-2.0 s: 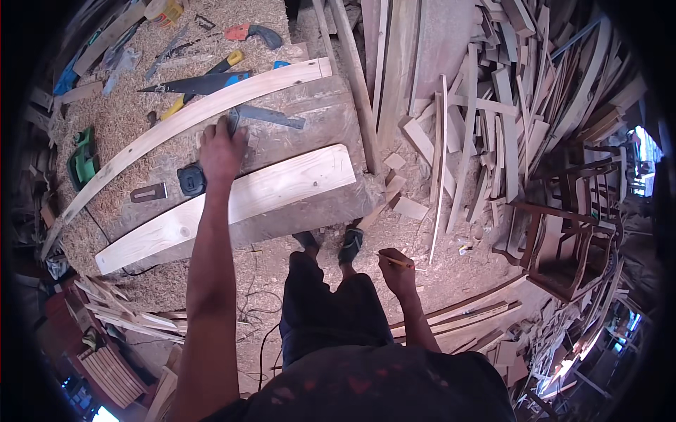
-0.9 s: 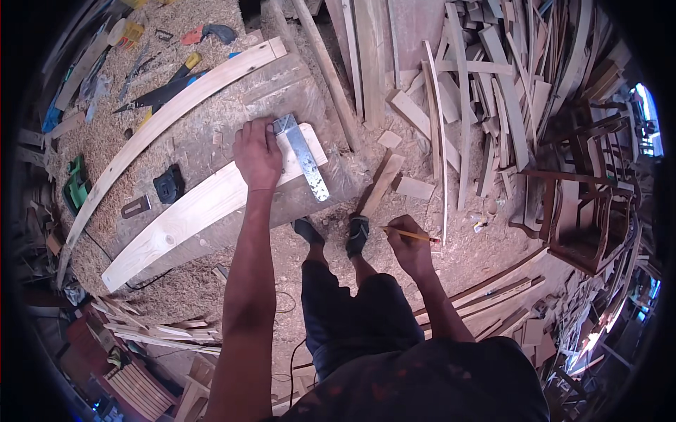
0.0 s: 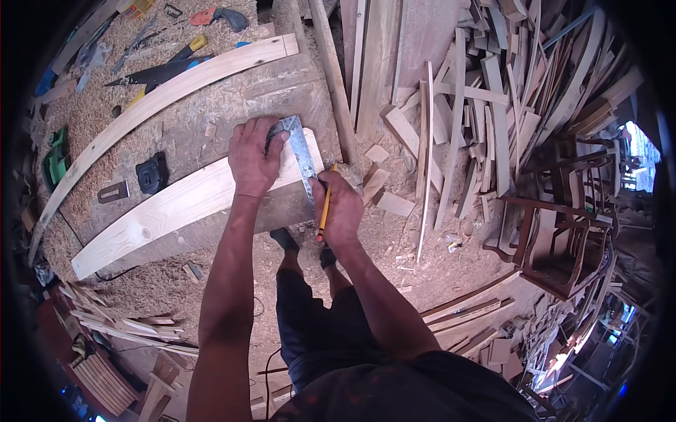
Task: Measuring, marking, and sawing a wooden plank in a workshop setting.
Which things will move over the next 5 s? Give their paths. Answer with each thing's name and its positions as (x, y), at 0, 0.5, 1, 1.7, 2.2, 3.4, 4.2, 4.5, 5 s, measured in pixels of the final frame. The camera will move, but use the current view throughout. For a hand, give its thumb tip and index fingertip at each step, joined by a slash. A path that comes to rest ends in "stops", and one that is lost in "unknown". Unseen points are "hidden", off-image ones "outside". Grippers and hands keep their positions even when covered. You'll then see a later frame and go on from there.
wide pale curved wooden plank: (192, 198) (192, 198) (192, 198) (192, 198) (192, 198) (192, 198) (192, 198) (204, 192) (233, 136)
metal try square: (302, 153) (302, 152) (302, 155) (301, 154) (172, 132) stops
yellow pencil: (326, 205) (323, 206) (345, 194) (377, 207) hidden hidden hidden hidden hidden
hand saw with blue handle: (164, 73) (164, 73) (164, 73) (164, 73) (163, 72) (163, 72) (194, 117) (201, 106) (201, 106)
left hand: (285, 134)/(276, 121) (293, 146)/(273, 121) (300, 159)/(269, 118) (278, 147)/(261, 116) (140, 84)/(135, 64) (115, 60)/(96, 67) (152, 93)/(144, 85) (190, 186)/(171, 139) (263, 168)/(247, 125)
right hand: (314, 179)/(322, 178) (311, 182)/(320, 182) (327, 168)/(333, 153) (359, 201)/(350, 185) unknown

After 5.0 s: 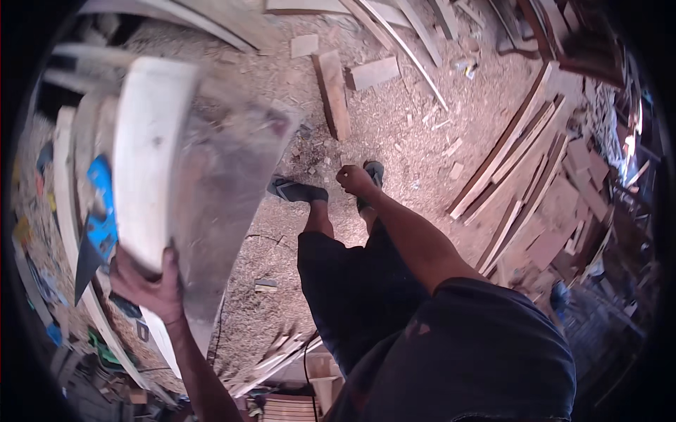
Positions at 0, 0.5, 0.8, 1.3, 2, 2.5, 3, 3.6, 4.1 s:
wide pale curved wooden plank: (145, 227) (117, 217) (97, 209) (155, 257) (171, 317) (167, 311) (170, 309) (169, 298) (137, 296)
yellow pencil: hidden hidden (308, 149) (457, 262) outside hidden hidden hidden hidden
hand saw with blue handle: (95, 237) (95, 237) (95, 237) (95, 237) (95, 237) (95, 237) (95, 237) (93, 270) (197, 48)
left hand: (173, 248)/(120, 241) (174, 238)/(133, 228) (163, 245)/(119, 238) (177, 281)/(119, 287) (176, 325)/(120, 321) (163, 321)/(109, 310) (154, 317)/(102, 300) (159, 303)/(108, 293) (87, 228)/(58, 241)
right hand: (336, 178)/(338, 176) (303, 144)/(300, 136) (317, 167)/(314, 160) (447, 267)/(434, 246) outside unknown

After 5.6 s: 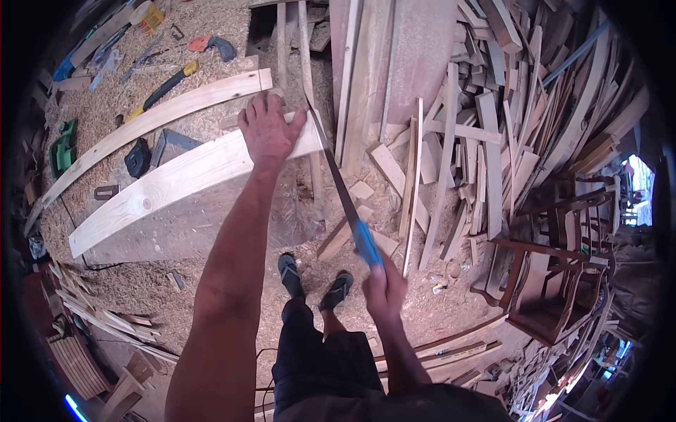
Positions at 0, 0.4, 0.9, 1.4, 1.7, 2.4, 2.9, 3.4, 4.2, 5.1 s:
hand saw with blue handle: (346, 200) (334, 155) (334, 170) (335, 174) (333, 125) (344, 212) (342, 219) (344, 215) (338, 187) (334, 163)
left hand: (305, 107)/(279, 100) (308, 110)/(283, 102) (304, 107)/(277, 98) (302, 109)/(276, 101) (314, 108)/(288, 97) (304, 110)/(278, 100) (299, 108)/(273, 98) (306, 105)/(278, 97) (289, 106)/(277, 101) (292, 108)/(281, 101)
right hand: (376, 263)/(372, 242) (360, 216)/(359, 198) (360, 235)/(355, 219) (360, 246)/(357, 230) (352, 181)/(353, 167) (367, 282)/(365, 259) (363, 274)/(360, 253) (362, 274)/(357, 254) (358, 251)/(359, 232) (354, 224)/(356, 206)

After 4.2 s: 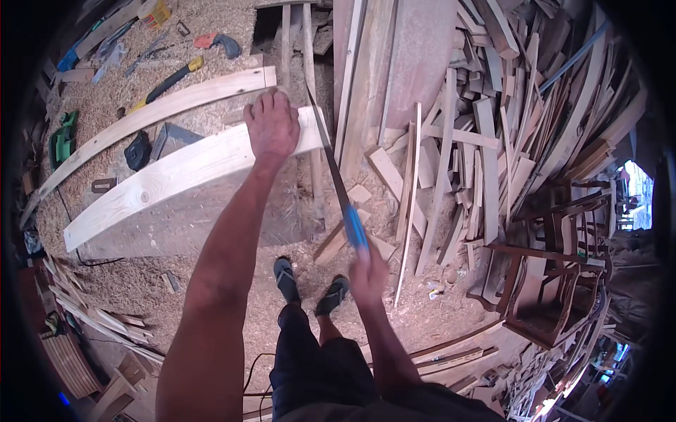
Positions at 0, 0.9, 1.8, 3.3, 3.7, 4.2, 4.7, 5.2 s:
wide pale curved wooden plank: (187, 168) (189, 160) (201, 144) (213, 139) (193, 150) (184, 173) (180, 168) (190, 161)
hand saw with blue handle: (339, 188) (335, 162) (349, 142) (358, 187) (336, 139) (329, 176) (350, 202) (345, 218)
left hand: (294, 104)/(282, 98) (296, 106)/(285, 99) (308, 87)/(293, 88) (307, 86)/(293, 87) (299, 92)/(287, 92) (286, 105)/(279, 105) (299, 99)/(288, 95) (296, 101)/(287, 99)
right hand: (360, 249)/(361, 230) (357, 222)/(358, 203) (357, 198)/(365, 176) (368, 242)/(377, 218) (351, 209)/(354, 192) (351, 235)/(350, 221) (372, 264)/(363, 259) (361, 265)/(360, 249)

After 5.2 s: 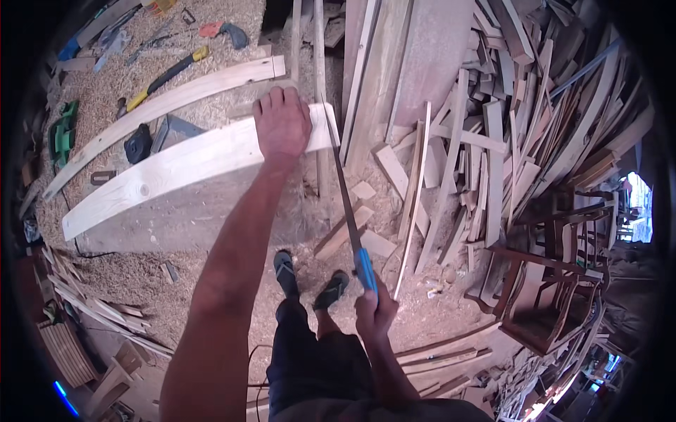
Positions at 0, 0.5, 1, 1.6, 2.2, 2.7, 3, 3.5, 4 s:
wide pale curved wooden plank: (190, 158) (193, 157) (203, 166) (201, 153) (195, 153) (195, 157) (185, 150) (165, 170) (115, 198)
hand saw with blue handle: (351, 222) (348, 211) (351, 203) (334, 138) (344, 220) (350, 218) (338, 173) (372, 156) (203, 85)
left hand: (303, 97)/(293, 95) (302, 95)/(291, 92) (314, 107)/(302, 105) (306, 98)/(295, 96) (301, 92)/(289, 90) (302, 99)/(292, 95) (299, 96)/(291, 91) (305, 103)/(294, 90) (227, 185)/(223, 143)
right hand: (366, 271)/(364, 254) (366, 259)/(366, 241) (368, 261)/(369, 242) (355, 227)/(357, 208) (358, 266)/(358, 246) (363, 270)/(364, 249) (360, 239)/(359, 223) (378, 241)/(367, 219) (161, 125)/(141, 96)

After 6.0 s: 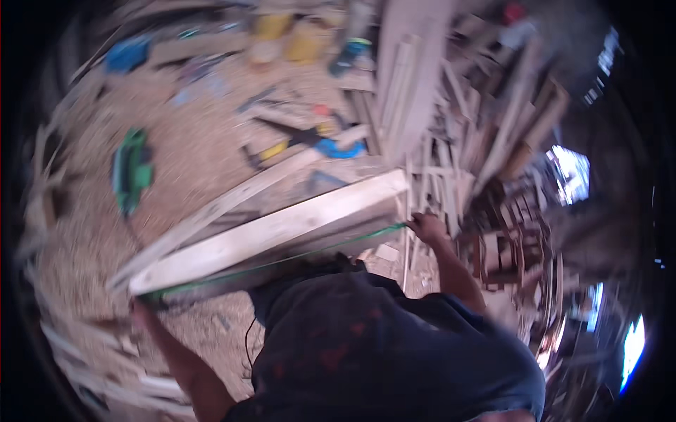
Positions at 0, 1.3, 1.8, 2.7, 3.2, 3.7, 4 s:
wide pale curved wooden plank: (269, 230) (269, 230) (269, 230) (269, 230) (345, 199) (433, 135) (346, 278)
black tape measure with green tape: (416, 220) (430, 179) (430, 180) (410, 235) (437, 268) (428, 259) (428, 255)
left hand: (132, 291)/(136, 291) (256, 273)/(249, 283) (254, 247)/(258, 254) (388, 213)/(377, 215) (345, 218)/(333, 181) (484, 72)/outside unknown
right hand: (407, 223)/(416, 221) (431, 179)/(432, 178) (434, 177)/(436, 176) (409, 237)/(404, 236) (440, 254)/(437, 256) (437, 242)/(431, 243) (436, 239)/(432, 240)

